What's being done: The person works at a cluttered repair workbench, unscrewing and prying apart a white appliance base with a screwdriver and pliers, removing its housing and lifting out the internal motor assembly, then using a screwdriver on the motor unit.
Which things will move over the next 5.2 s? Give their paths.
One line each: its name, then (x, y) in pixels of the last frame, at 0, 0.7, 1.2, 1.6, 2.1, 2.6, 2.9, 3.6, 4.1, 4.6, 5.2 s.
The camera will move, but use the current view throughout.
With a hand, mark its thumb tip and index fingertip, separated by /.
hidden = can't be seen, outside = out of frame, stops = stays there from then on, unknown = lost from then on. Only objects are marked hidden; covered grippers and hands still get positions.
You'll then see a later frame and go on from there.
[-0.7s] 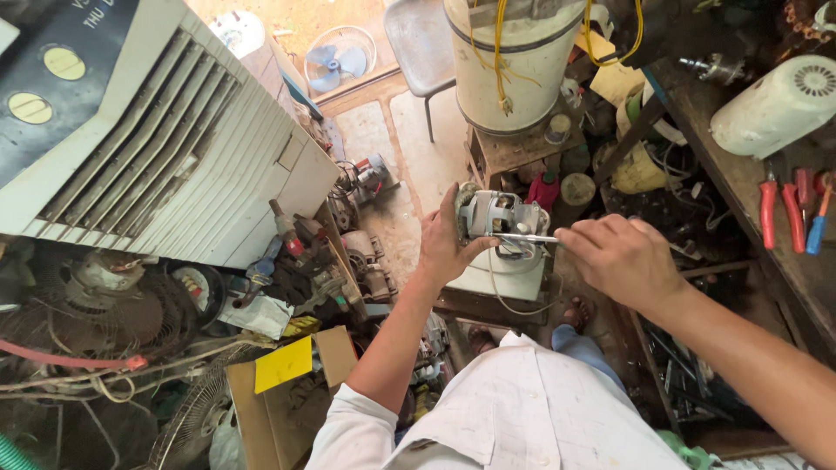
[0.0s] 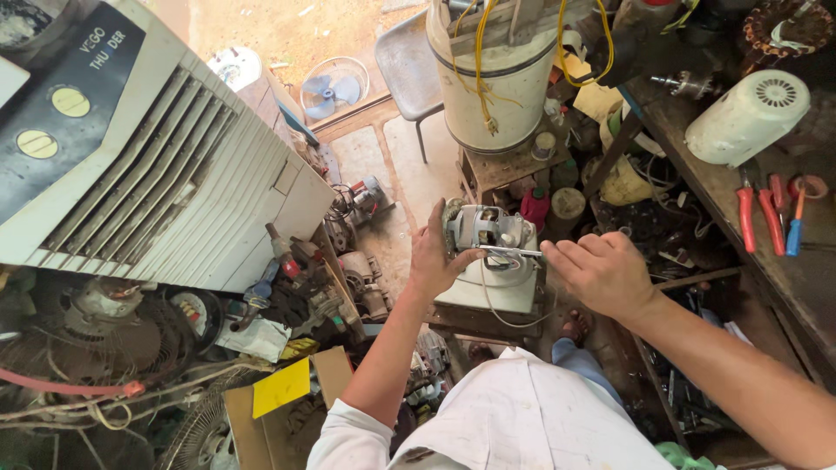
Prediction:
green-handled screwdriver: (538, 253) (536, 260) (564, 264) (545, 257) (545, 251) (544, 250) (543, 248) (542, 238) (533, 245) (544, 257) (540, 256)
left hand: (484, 256)/(438, 200) (486, 257)/(438, 202) (491, 254)/(437, 214) (483, 253)/(440, 221) (481, 250)/(439, 225) (487, 249)/(444, 223) (484, 248)/(443, 222) (481, 246)/(444, 217) (480, 248)/(446, 221) (486, 258)/(437, 228) (484, 257)/(439, 229)
right hand: (553, 264)/(544, 242) (555, 282)/(555, 255) (587, 279)/(582, 263) (566, 267)/(562, 250) (565, 261)/(559, 244) (566, 259)/(558, 243) (567, 259)/(557, 239) (559, 252)/(544, 230) (547, 254)/(540, 241) (558, 267)/(555, 251) (554, 264)/(553, 249)

